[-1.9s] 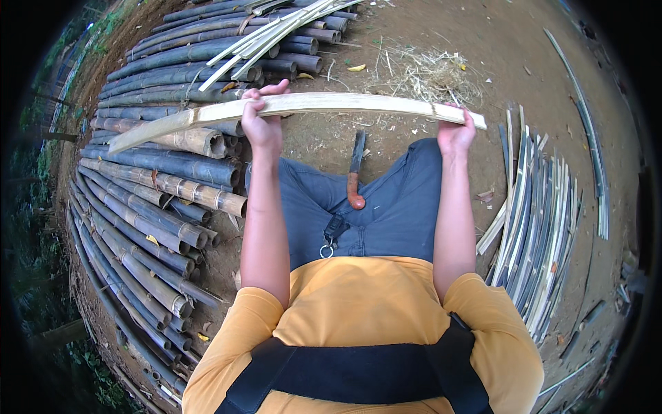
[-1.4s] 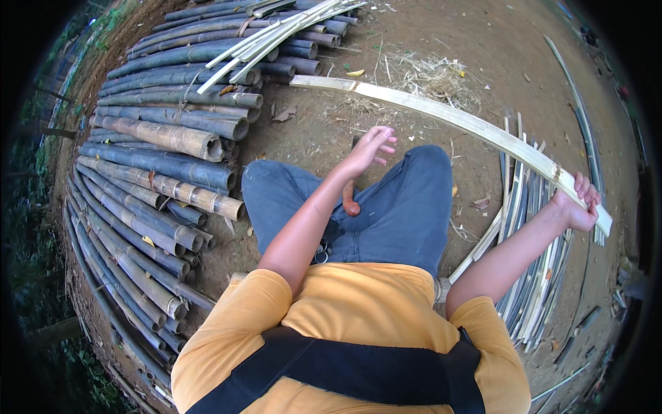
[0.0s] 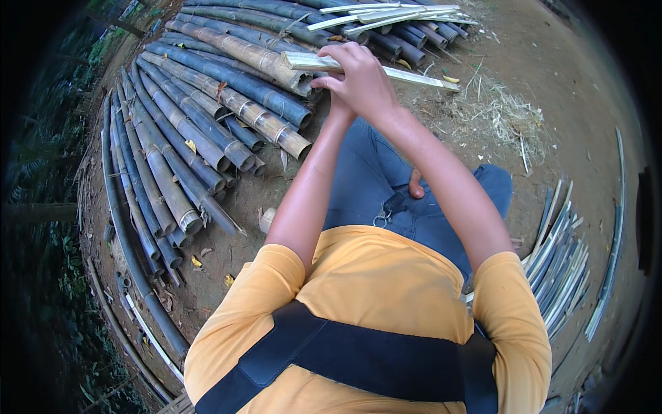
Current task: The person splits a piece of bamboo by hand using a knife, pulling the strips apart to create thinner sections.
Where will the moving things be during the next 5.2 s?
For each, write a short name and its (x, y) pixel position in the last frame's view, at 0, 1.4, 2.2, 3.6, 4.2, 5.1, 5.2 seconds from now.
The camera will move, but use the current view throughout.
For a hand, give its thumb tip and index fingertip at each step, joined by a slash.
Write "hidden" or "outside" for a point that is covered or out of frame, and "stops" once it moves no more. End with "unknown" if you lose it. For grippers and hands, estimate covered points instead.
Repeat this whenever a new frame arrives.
pale split bamboo slat: (385, 71) (371, 52) (393, 48) (388, 101) (384, 93) (370, 86) (374, 84)
wooden-handled knife: (416, 182) (416, 182) (424, 159) (422, 103) (406, 102) (405, 101) (428, 101)
left hand: (366, 65)/(355, 55) (326, 36)/(331, 28) (332, 17)/(338, 21) (352, 107)/(354, 112) (341, 96)/(346, 103) (309, 83)/(318, 88) (312, 80)/(320, 86)
right hand: (321, 76)/(338, 61) (428, 162)/(440, 160) (413, 169)/(428, 171) (438, 150)/(444, 148) (435, 146)/(438, 138) (440, 129)/(443, 128) (448, 127)/(452, 129)

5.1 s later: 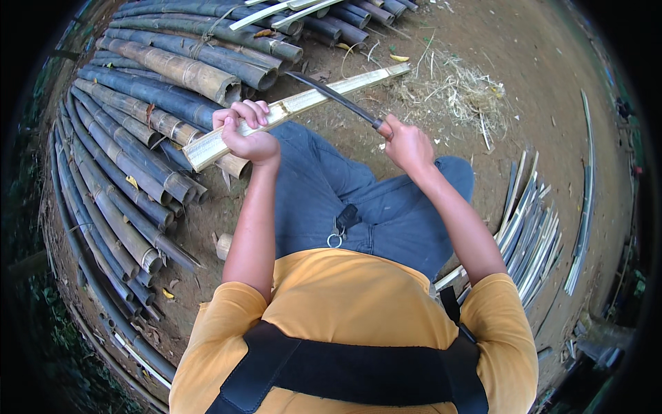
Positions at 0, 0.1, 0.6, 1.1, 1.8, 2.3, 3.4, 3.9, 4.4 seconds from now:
pale split bamboo slat: (300, 103) (305, 99) (302, 102) (304, 101) (362, 29) (357, 75) (323, 89) (317, 82) (311, 78)
wooden-handled knife: (346, 103) (374, 99) (392, 94) (406, 88) (461, 107) (399, 83) (402, 88) (392, 83) (380, 87)
left hand: (227, 116)/(238, 119) (229, 111)/(240, 115) (226, 116)/(237, 121) (227, 117)/(237, 119) outside (331, 50)/(328, 53) (259, 89)/(269, 83) (235, 93)/(246, 87) (218, 89)/(231, 84)
right hand: (390, 128)/(394, 127) (400, 123)/(404, 124) (409, 114)/(413, 116) (421, 111)/(425, 113) (447, 128)/(450, 128) (406, 135)/(411, 128) (420, 117)/(421, 118) (411, 110)/(414, 114) (405, 114)/(408, 115)

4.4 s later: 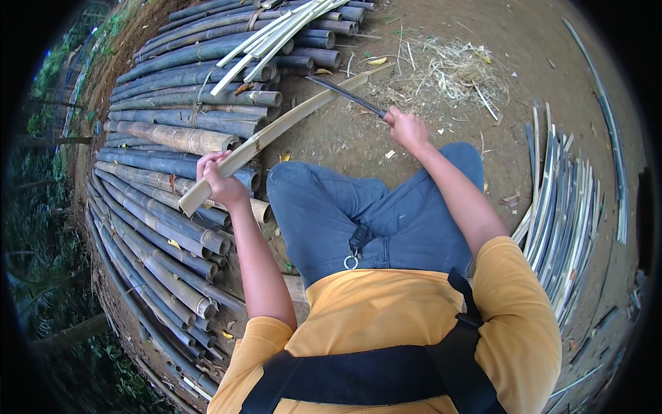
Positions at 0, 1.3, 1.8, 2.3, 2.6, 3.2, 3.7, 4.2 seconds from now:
wooden-handled knife: (360, 101) (366, 99) (356, 105) (378, 96) (397, 95) (363, 100) (395, 95) (367, 92)
left hand: (208, 163)/(217, 155) (195, 169)/(202, 161) (196, 169)/(203, 163) (199, 171)/(206, 164) (202, 168)/(207, 161) (196, 163)/(202, 156) (192, 166)/(205, 167) (193, 168)/(204, 169)

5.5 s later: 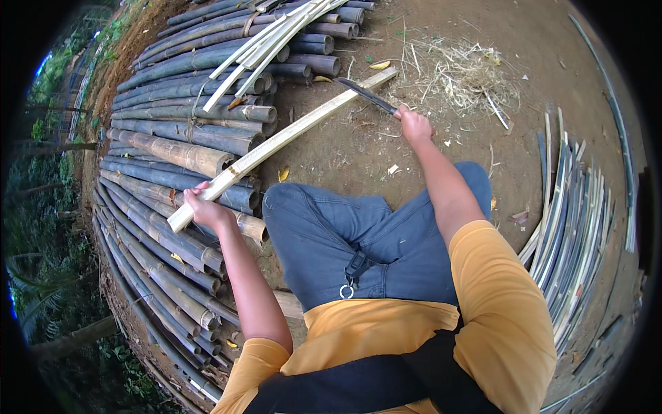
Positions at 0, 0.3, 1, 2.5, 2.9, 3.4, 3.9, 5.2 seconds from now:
pale split bamboo slat: (279, 140) (274, 139) (255, 142) (197, 157) (189, 163) (201, 159) (205, 157) (226, 165)
wooden-handled knife: (376, 100) (373, 101) (373, 103) (366, 126) (380, 122) (354, 131) (361, 124) (365, 132)
left hand: (186, 192)/(195, 193) (184, 191)/(194, 191) (180, 173)/(192, 172) (90, 173)/(105, 179) (88, 177)/(104, 183) (101, 181)/(111, 187) (105, 183)/(114, 189) (118, 204)/(127, 208)
right hand: (396, 116)/(398, 115) (402, 118)/(403, 115) (394, 135)/(397, 133) (383, 154)/(386, 153) (401, 154)/(405, 151) (377, 167)/(379, 162) (378, 154)/(380, 151) (391, 151)/(392, 150)

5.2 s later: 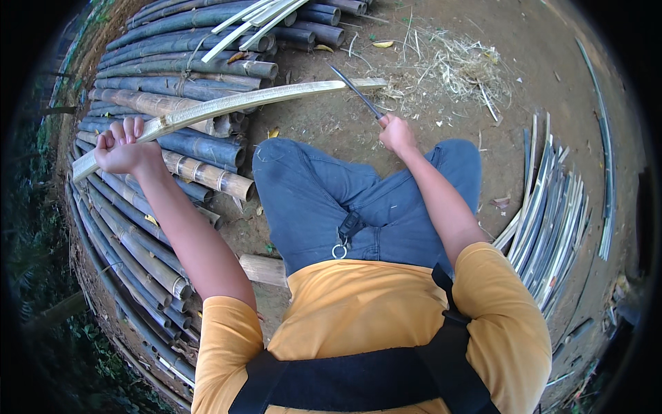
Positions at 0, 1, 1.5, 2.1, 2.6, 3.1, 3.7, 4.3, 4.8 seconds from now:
pale split bamboo slat: (228, 105) (231, 105) (220, 104) (223, 118) (225, 122) (222, 114) (234, 124) (233, 118) (240, 121)
wooden-handled knife: (364, 99) (398, 97) (362, 92) (316, 112) (371, 97) (299, 112) (310, 109) (320, 106) (362, 101)
left hand: (102, 136)/(112, 141) (101, 140)/(112, 146) (101, 131)/(113, 138) (116, 150)/(129, 155) (118, 154)/(131, 159) (114, 144)/(125, 150) (124, 163)/(136, 169) (121, 154)/(131, 159) (127, 159)/(137, 165)
right hand: (387, 120)/(388, 121) (407, 111)/(413, 117) (386, 121)/(390, 123) (353, 142)/(356, 140) (383, 120)/(389, 123) (339, 146)/(341, 143) (342, 133)/(347, 134) (352, 131)/(355, 132) (379, 123)/(383, 125)

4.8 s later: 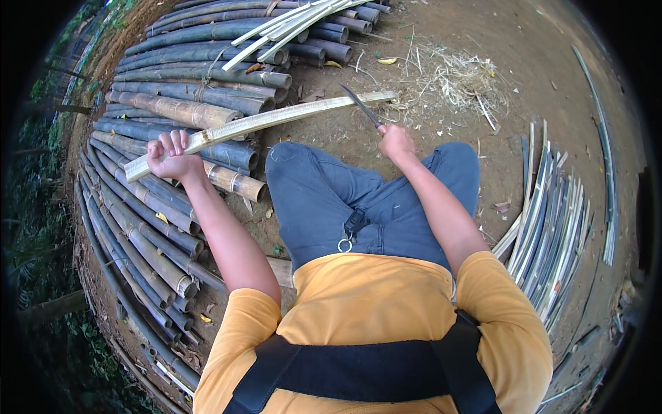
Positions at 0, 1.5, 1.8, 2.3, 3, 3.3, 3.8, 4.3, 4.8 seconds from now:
wooden-handled knife: (367, 112) (392, 105) (398, 103) (374, 90) (365, 107) (384, 103) (385, 106) (396, 106) (394, 109)
left hand: (153, 144)/(161, 151) (149, 139)/(157, 149) (149, 140)/(157, 147) (148, 139)/(156, 149) (148, 141)/(155, 149) (148, 140)/(156, 147) (148, 137)/(156, 146) (149, 139)/(156, 146) (141, 148)/(149, 155)
right hand: (382, 131)/(386, 134) (405, 121)/(410, 126) (402, 117)/(405, 119) (386, 120)/(389, 116) (390, 126)/(391, 127) (396, 123)/(398, 125) (403, 121)/(407, 125) (408, 121)/(413, 125) (400, 128)/(405, 132)

